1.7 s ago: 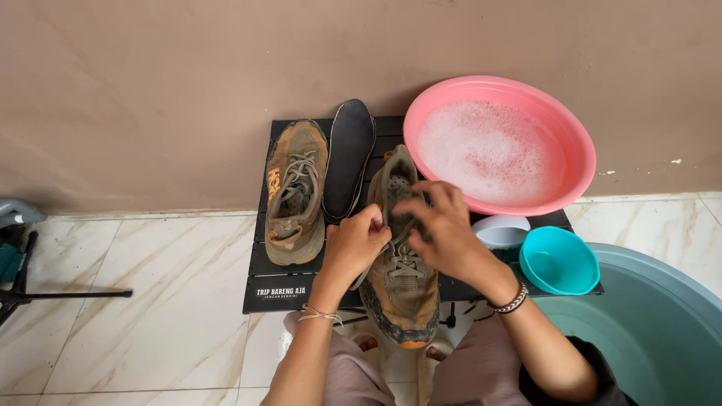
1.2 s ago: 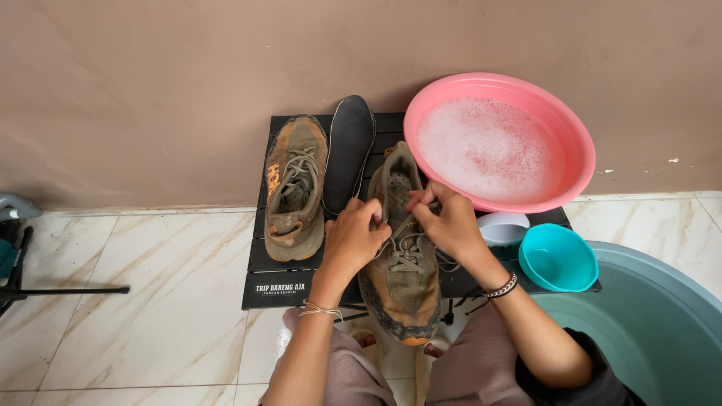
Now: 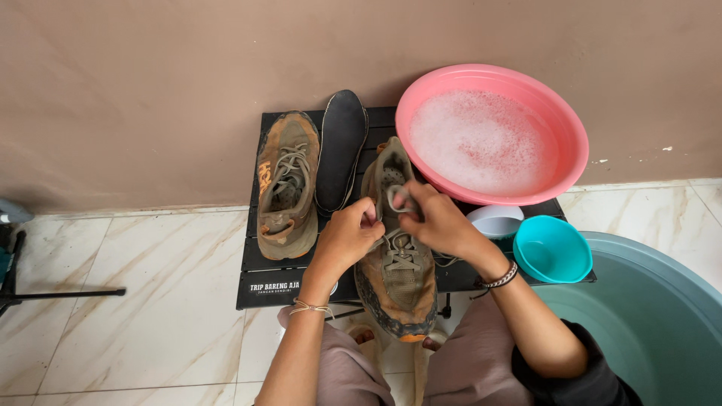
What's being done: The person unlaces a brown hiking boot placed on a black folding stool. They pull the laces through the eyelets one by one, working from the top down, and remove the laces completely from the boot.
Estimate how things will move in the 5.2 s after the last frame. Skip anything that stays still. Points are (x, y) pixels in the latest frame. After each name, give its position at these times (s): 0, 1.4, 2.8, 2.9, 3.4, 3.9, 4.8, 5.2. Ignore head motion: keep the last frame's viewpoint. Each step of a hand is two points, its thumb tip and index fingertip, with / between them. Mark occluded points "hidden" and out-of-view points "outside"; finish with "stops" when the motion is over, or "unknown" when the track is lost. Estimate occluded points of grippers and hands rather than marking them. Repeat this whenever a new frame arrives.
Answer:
olive shoelace: (400, 239) (414, 232) (401, 234) (408, 236) (410, 239) (398, 246) (400, 246) (393, 239)
left hand: (382, 227)/(377, 229) (389, 244)/(388, 244) (403, 234)/(396, 230) (410, 242)/(396, 236) (396, 235)/(402, 236) (392, 231)/(395, 227) (397, 244)/(395, 244) (353, 191)/(360, 192)
right hand: (400, 224)/(398, 209) (434, 213)/(445, 206) (416, 208)/(418, 225) (415, 211)/(418, 228) (416, 210)/(424, 226) stops

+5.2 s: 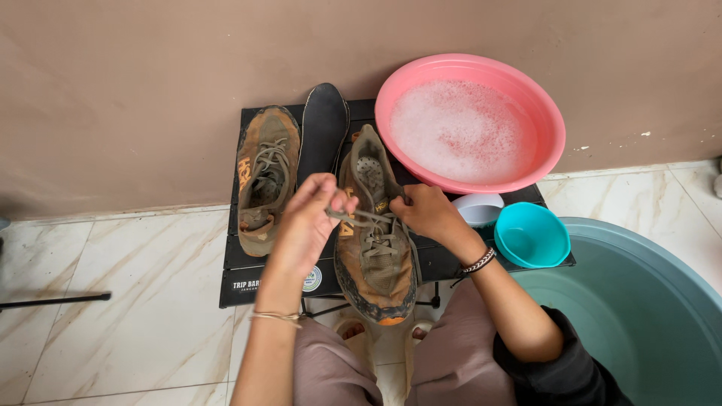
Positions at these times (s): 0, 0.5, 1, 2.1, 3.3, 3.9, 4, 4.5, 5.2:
left hand: (329, 183)/(337, 184) (379, 220)/(381, 224) (342, 197)/(349, 190) (366, 213)/(370, 218) (373, 241)/(369, 229) (367, 242)/(365, 229) (367, 242)/(365, 229) (360, 225)/(357, 229) (362, 225)/(370, 220)
right hand: (399, 198)/(406, 214) (397, 201)/(404, 219) (399, 195)/(407, 210) (399, 198)/(403, 206) (383, 235)/(383, 230) (385, 238)/(389, 234) (382, 232)/(388, 233) (387, 221)/(389, 227) (391, 222)/(386, 221)

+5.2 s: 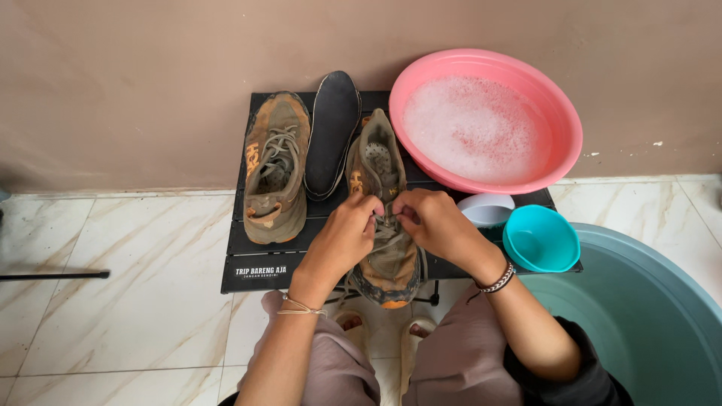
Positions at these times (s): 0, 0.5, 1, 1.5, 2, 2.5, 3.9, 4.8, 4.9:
olive shoelace: (385, 226) (390, 226) (381, 235) (387, 229) (391, 226) (386, 231) (382, 233) (375, 236) (372, 236)
left hand: (372, 219)/(381, 215) (383, 231)/(378, 219) (371, 218)/(371, 219) (390, 218)/(379, 210) (384, 220)/(384, 214) (378, 213)/(382, 212) (371, 213)/(374, 215) (357, 225)/(361, 213) (351, 234)/(354, 221)
right hand: (401, 218)/(397, 216) (405, 217)/(400, 217) (392, 230)/(396, 225) (396, 225)/(398, 218) (400, 207)/(410, 205) (394, 234)/(388, 224) (396, 217)/(393, 224) (389, 225)/(392, 226) (389, 226)/(390, 228)

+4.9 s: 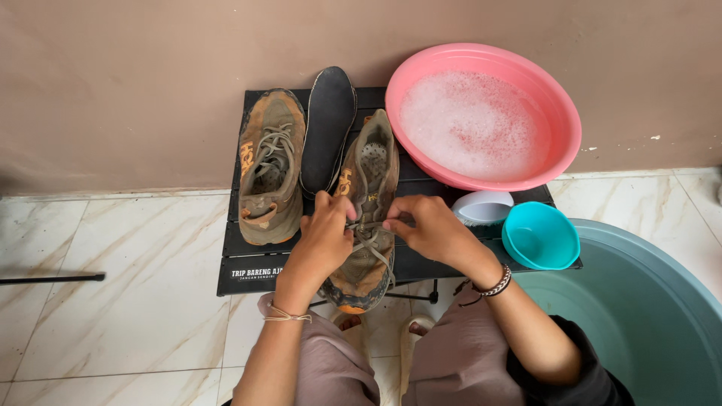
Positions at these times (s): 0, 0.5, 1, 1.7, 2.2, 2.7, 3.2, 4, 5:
brown hiking boot: (365, 213) (376, 209) (374, 212) (374, 211) (374, 211) (378, 212) (379, 213) (386, 208) (381, 211)
olive shoelace: (369, 235) (381, 225) (376, 239) (374, 237) (374, 229) (380, 232) (392, 223) (415, 216) (413, 214)
left hand: (348, 233)/(351, 220) (339, 189)/(339, 193) (362, 211)/(361, 190) (365, 207)/(366, 210) (304, 170)/(291, 168) (366, 222)/(367, 222) (359, 217)/(357, 223) (401, 203)/(399, 180) (397, 226)/(389, 223)
right hand: (387, 224)/(388, 227) (461, 159)/(456, 170) (398, 232)/(403, 234) (388, 226)/(383, 216) (405, 206)/(404, 203) (398, 222)/(395, 205) (439, 180)/(440, 185) (436, 182)/(435, 184) (418, 191)/(422, 179)

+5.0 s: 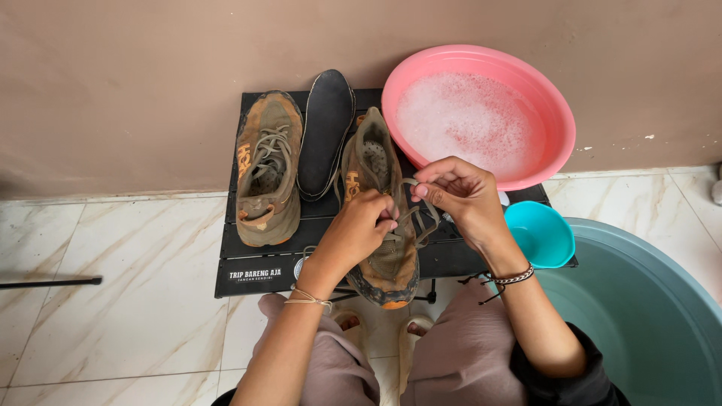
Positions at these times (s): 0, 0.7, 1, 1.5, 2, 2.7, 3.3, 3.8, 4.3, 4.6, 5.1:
olive shoelace: (410, 214) (407, 207) (393, 207) (378, 219) (384, 222) (385, 212) (375, 225) (384, 221) (382, 220) (377, 220) (373, 221)
left hand: (394, 226)/(386, 223) (385, 196)/(383, 192) (366, 202)/(366, 193) (375, 240)/(377, 224) (372, 235)/(370, 228) (372, 225)/(370, 221) (367, 242)/(356, 234) (388, 220)/(370, 225) (379, 216)/(367, 223) (371, 218)/(363, 225) (368, 213)/(364, 225)
right hand: (415, 191)/(418, 179) (444, 165)/(443, 164) (454, 174)/(453, 173) (392, 241)/(394, 233) (395, 223)/(390, 222) (400, 208)/(389, 208) (387, 233)/(393, 227) (394, 235)/(395, 231) (387, 234)/(394, 232) (388, 228)/(401, 230) (383, 227)/(382, 224)

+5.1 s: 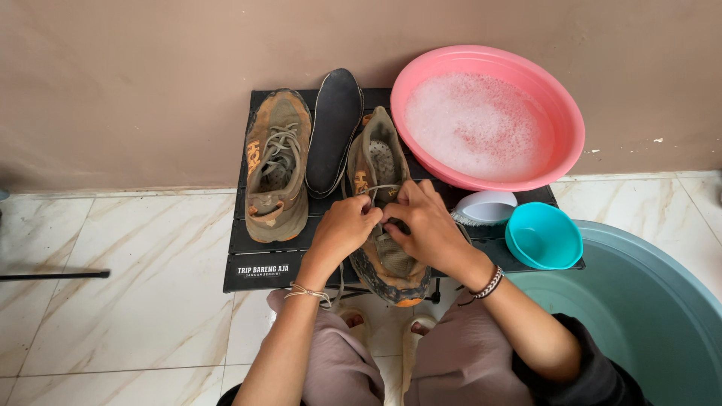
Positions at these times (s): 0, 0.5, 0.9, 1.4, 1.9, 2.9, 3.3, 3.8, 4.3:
olive shoelace: (381, 220) (397, 218) (385, 217) (386, 223) (406, 216) (405, 213) (398, 219) (389, 226) (392, 222)
left hand: (377, 212)/(372, 224) (376, 215)/(368, 229) (377, 214)/(369, 227) (376, 213)/(365, 227) (387, 220)/(374, 234) (389, 212)/(373, 228) (383, 215)/(373, 230) (380, 236)/(381, 225) (391, 226)/(381, 210)
right hand: (391, 226)/(390, 223) (430, 207)/(426, 190) (393, 221)/(402, 222) (397, 229)/(390, 218) (436, 194)/(443, 192) (435, 190)/(441, 196) (427, 213)/(419, 191) (399, 234)/(400, 229) (401, 219)/(395, 223)

